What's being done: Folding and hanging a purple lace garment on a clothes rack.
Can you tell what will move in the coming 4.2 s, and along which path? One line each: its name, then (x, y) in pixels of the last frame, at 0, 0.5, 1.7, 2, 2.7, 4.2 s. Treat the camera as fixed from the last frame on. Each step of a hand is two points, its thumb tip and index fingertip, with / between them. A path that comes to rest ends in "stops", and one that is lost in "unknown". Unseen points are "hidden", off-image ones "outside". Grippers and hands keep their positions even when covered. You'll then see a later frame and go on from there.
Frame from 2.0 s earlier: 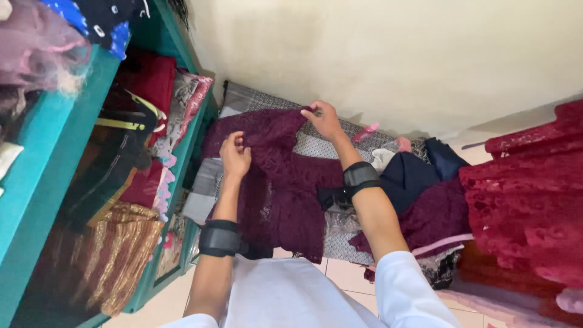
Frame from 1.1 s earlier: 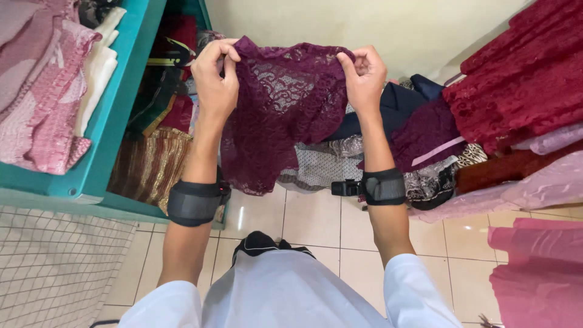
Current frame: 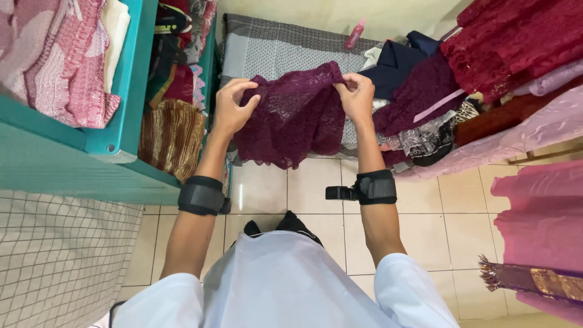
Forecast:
purple lace garment: (291, 114) (299, 117) (330, 104) (330, 92) (349, 84) (315, 61)
left hand: (258, 97)/(256, 85) (251, 101)/(251, 77) (298, 72)/(293, 68) (286, 54)/(292, 55) (323, 78)/(321, 70) outside
right hand: (335, 84)/(338, 84) (350, 84)/(356, 81) (376, 55)/(387, 50) (396, 46)/(406, 40) (414, 8)/outside outside

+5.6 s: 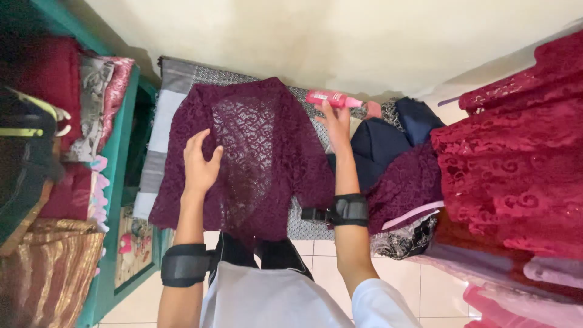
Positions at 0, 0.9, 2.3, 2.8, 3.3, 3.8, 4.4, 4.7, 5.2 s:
pink spray bottle: (332, 98) (326, 177) (317, 275) (315, 277) (318, 279) (308, 269) (296, 232) (294, 215) (292, 188)
left hand: (220, 149)/(207, 130) (217, 184)/(202, 160) (181, 244)/(174, 223) (182, 238)/(176, 218) (182, 232)/(175, 211) (174, 227)/(168, 207) (180, 207)/(171, 188) (193, 193)/(186, 173) (198, 169)/(191, 149)
right hand: (325, 102)/(330, 94) (327, 178)/(334, 156) (314, 266)/(338, 254) (308, 263)/(339, 256) (312, 268)/(338, 261) (304, 258)/(322, 248) (290, 225)/(309, 212) (285, 210)/(314, 191) (286, 187)/(303, 167)

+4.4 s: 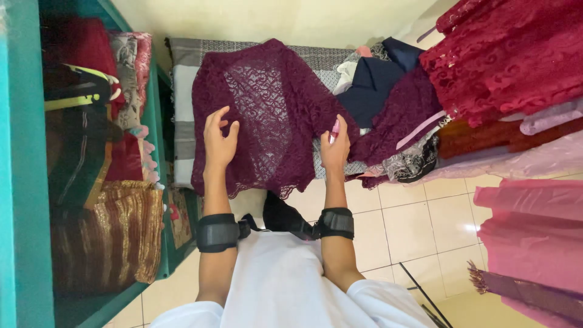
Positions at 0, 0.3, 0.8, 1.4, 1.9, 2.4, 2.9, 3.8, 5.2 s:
pink spray bottle: (334, 132) (329, 119) (322, 101) (324, 80) (317, 44) (296, 31) (271, 26) (221, 43) (226, 164)
left hand: (237, 123)/(227, 107) (244, 111)/(235, 94) (242, 93)/(233, 77) (250, 72)/(241, 58) (241, 57)/(230, 44) (232, 54)/(223, 40) (211, 68)/(201, 55) (194, 84)/(182, 69) (189, 154)/(176, 140)
right hand: (327, 131)/(342, 112) (320, 119)/(342, 94) (315, 103)/(327, 81) (318, 83)/(333, 61) (309, 48)/(335, 19) (289, 33)/(308, 2) (266, 33)/(271, 7) (216, 49)/(216, 17) (221, 171)/(217, 150)

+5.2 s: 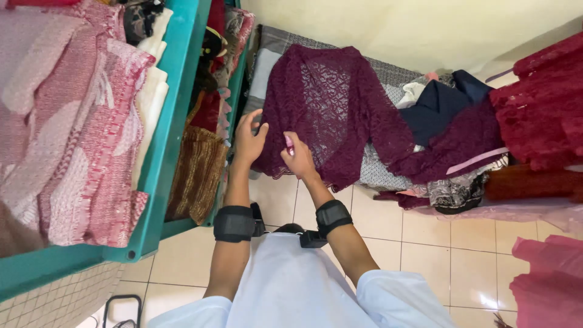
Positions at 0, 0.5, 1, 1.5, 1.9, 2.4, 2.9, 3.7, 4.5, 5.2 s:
pink spray bottle: (290, 145) (293, 177) (295, 194) (303, 204) (343, 218) (365, 221) (368, 212) (386, 176) (413, 168) (388, 145)
left hand: (267, 125)/(261, 110) (268, 160)/(263, 145) (268, 189)/(262, 174) (270, 206)/(265, 190) (278, 208)/(274, 192) (287, 208)/(283, 192) (293, 197)/(289, 182) (309, 159)/(306, 144) (315, 134)/(313, 119) (304, 118)/(301, 104)
right hand: (284, 150)/(286, 131) (288, 182)/(291, 162) (290, 196)/(292, 179) (297, 208)/(303, 188) (336, 219)/(348, 205) (359, 218)/(377, 205) (361, 211)/(386, 193) (379, 176)/(406, 157) (410, 164)/(432, 155) (378, 146)/(394, 130)

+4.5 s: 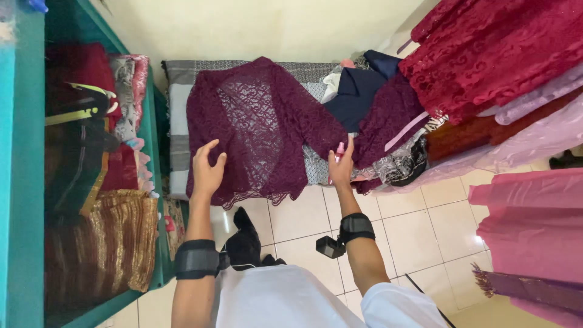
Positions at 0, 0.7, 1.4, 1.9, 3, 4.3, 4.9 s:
pink spray bottle: (339, 153) (307, 139) (287, 106) (278, 90) (251, 49) (207, 127) (198, 166)
left hand: (223, 154)/(217, 140) (207, 142)/(199, 129) (209, 110)/(200, 96) (207, 91)/(191, 72) (199, 80)/(181, 66) (194, 130)/(179, 116) (184, 172)/(167, 159)
right hand: (334, 150)/(351, 136) (298, 143)/(307, 124) (282, 106)/(291, 86) (271, 93)/(277, 77) (245, 53)/(249, 34) (201, 134)/(203, 102) (198, 175)/(189, 151)

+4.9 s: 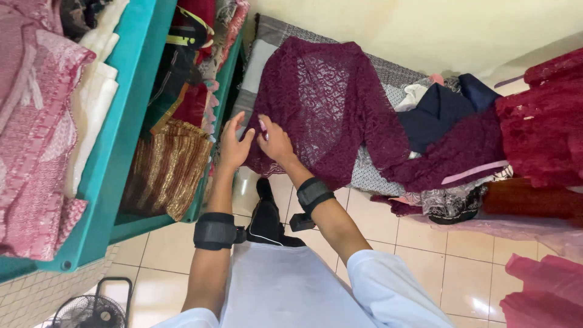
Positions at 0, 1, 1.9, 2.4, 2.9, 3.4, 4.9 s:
pink spray bottle: (263, 128) (309, 34) (359, 134) (329, 165) (303, 160) (312, 113) (346, 60)
left hand: (252, 130)/(242, 111) (263, 81)/(250, 60) (294, 136)/(286, 113) (286, 155)/(277, 134) (278, 154)/(267, 134) (287, 115)/(276, 95) (313, 71)/(305, 50)
right hand: (260, 136)/(262, 112) (304, 40)/(313, 19) (353, 132)/(367, 121) (324, 166)/(334, 153) (297, 161)/(304, 143) (308, 115)/(314, 98) (341, 61)/(355, 45)

